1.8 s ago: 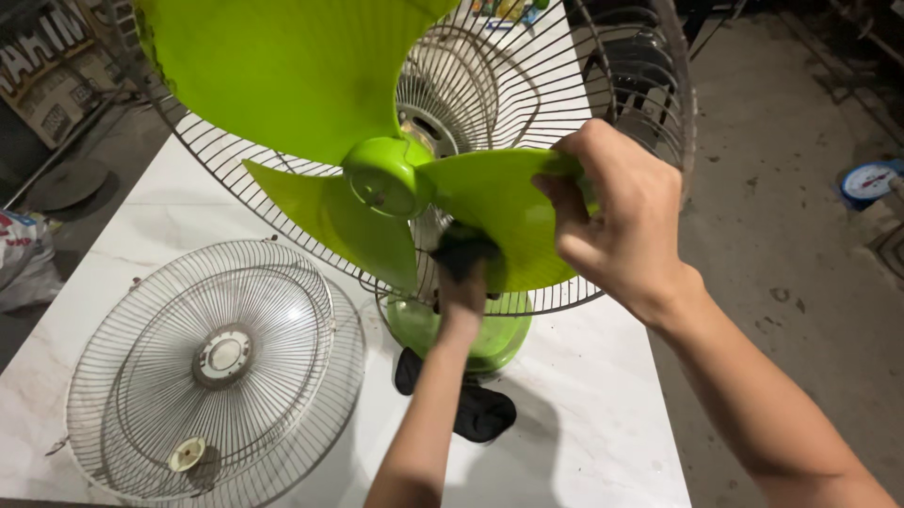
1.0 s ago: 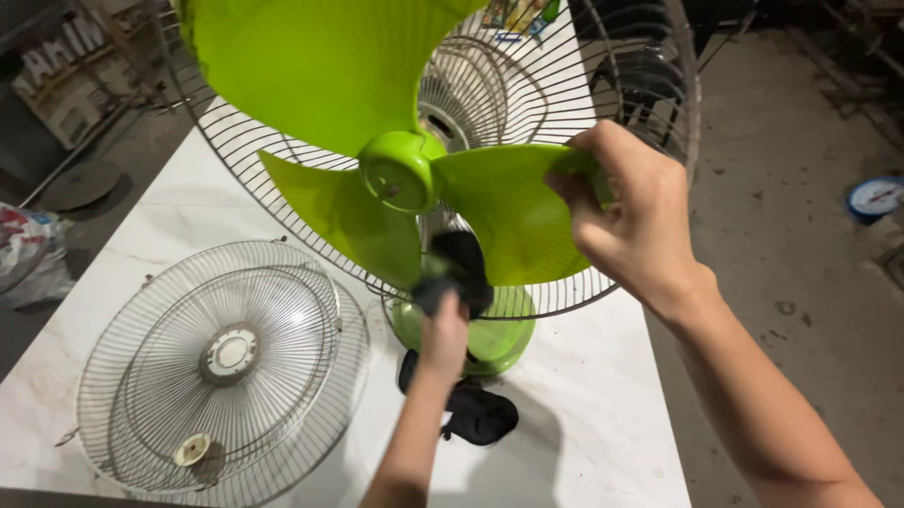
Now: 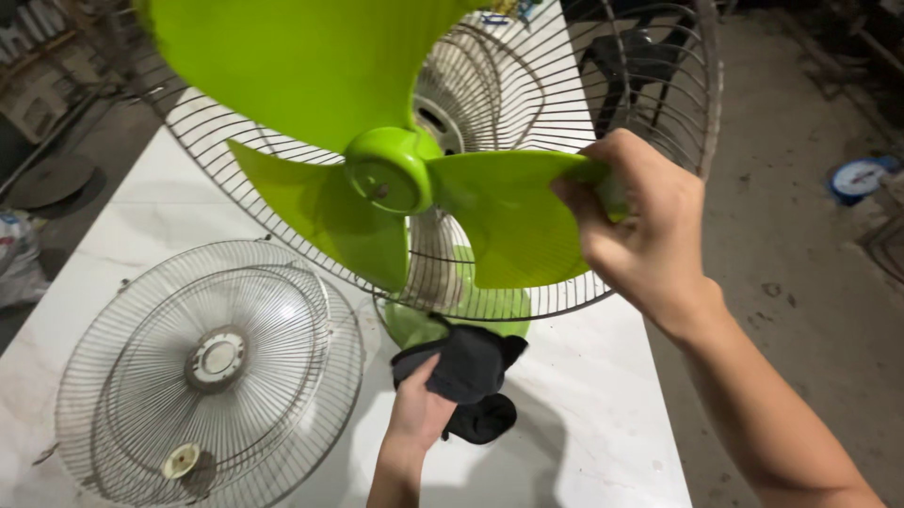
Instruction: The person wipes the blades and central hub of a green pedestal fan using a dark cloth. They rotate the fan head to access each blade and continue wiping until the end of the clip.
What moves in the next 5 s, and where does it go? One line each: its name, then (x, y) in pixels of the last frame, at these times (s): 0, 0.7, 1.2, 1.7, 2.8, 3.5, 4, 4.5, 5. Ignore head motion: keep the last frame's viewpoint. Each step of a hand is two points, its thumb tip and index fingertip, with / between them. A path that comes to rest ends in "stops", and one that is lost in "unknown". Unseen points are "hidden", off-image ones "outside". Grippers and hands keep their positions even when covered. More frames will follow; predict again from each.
green three-blade fan rotor: (390, 169) (398, 163) (392, 183) (368, 190) (374, 182) (376, 162) stops
dark grey and green cloth: (463, 363) (565, 277) (515, 365) (404, 413) (539, 309) (518, 325) (567, 377) (572, 316) (573, 316)
left hand: (436, 355)/(464, 343) (607, 269)/(578, 208) (515, 388)/(527, 326) (395, 425)/(385, 389) (489, 273)/(495, 261) (529, 223)/(477, 241) (534, 180)/(487, 217) (541, 193)/(487, 223) (539, 194)/(487, 225)
right hand: (565, 182)/(582, 166) (697, 174)/(578, 198) (644, 233)/(558, 240) (577, 392)/(552, 344) (524, 317)/(520, 294) (501, 316)/(507, 291) (565, 368)/(566, 352) (534, 296)/(545, 272) (556, 299)/(562, 277)

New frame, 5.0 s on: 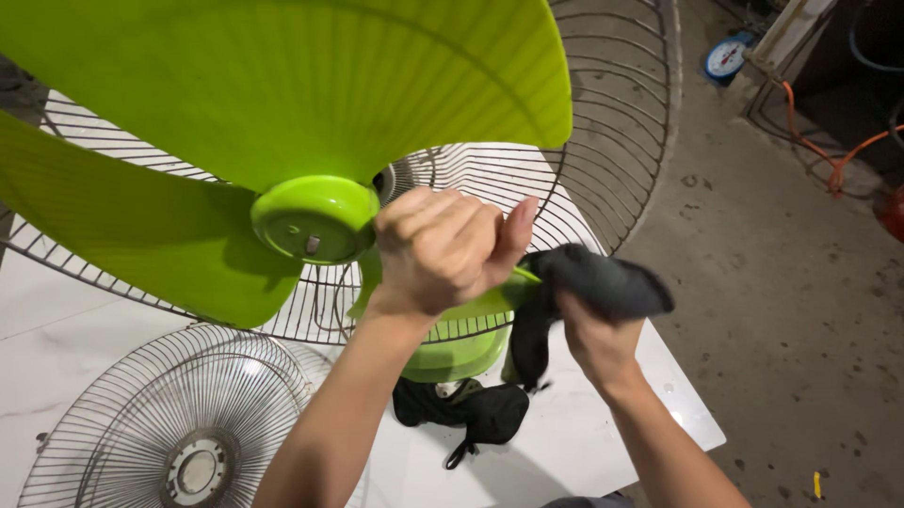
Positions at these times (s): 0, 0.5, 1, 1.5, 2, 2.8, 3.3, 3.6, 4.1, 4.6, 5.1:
green three-blade fan rotor: (315, 219) (318, 219) (319, 223) (325, 211) (348, 213) (334, 225) (329, 221) (328, 223) (312, 219) (308, 220) (301, 229)
dark grey and green cloth: (583, 296) (579, 311) (587, 304) (710, 255) (619, 223) (640, 254) (634, 299) (616, 329) (667, 313) (654, 263) (649, 238)
left hand: (525, 196)/(478, 248) (521, 184)/(481, 238) (517, 208)/(481, 263) (436, 301)/(406, 309) (413, 314)/(378, 316) (537, 226)/(503, 226) (532, 237)/(498, 239) (523, 238)/(498, 240) (502, 219)/(486, 219) (487, 179)/(470, 186) (511, 193)/(486, 201)
right hand: (559, 285)/(557, 261) (534, 309)/(536, 296) (554, 284)/(543, 270) (641, 254)/(657, 252) (572, 200)/(580, 157) (599, 240)/(588, 219) (593, 282)/(592, 273) (574, 308)/(572, 310) (591, 309)/(584, 307) (603, 209)/(615, 196) (603, 189)/(604, 171)

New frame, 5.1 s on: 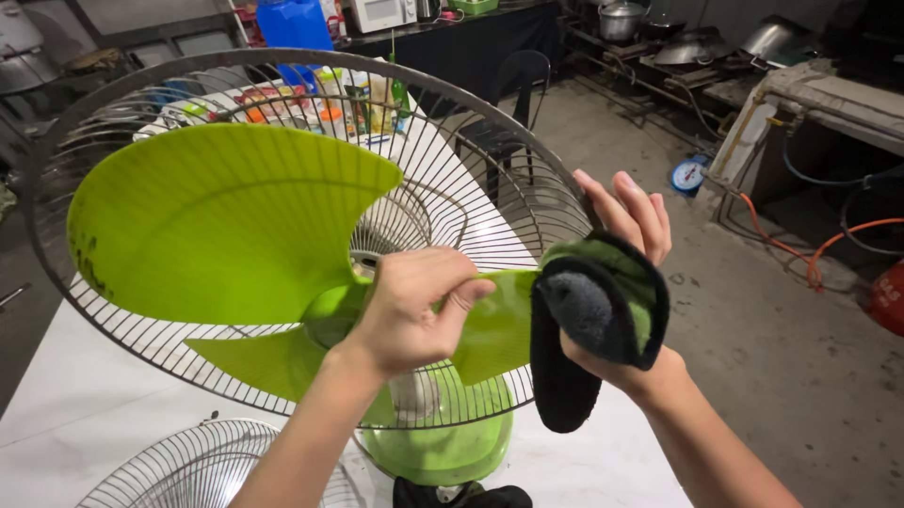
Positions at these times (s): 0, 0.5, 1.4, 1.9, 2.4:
green three-blade fan rotor: (339, 315) (343, 315) (351, 314) (363, 312) (362, 332)
dark grey and green cloth: (593, 313) (574, 335) (607, 337) (555, 315) (734, 384)
left hand: (489, 284)/(472, 290) (497, 294)/(485, 296) (502, 291)/(487, 297) (511, 311)/(507, 311) (523, 447)/(529, 424)
right hand: (556, 279)/(555, 267) (531, 287)/(554, 274) (578, 295)/(590, 282) (508, 276)/(534, 264) (729, 307)/(663, 282)

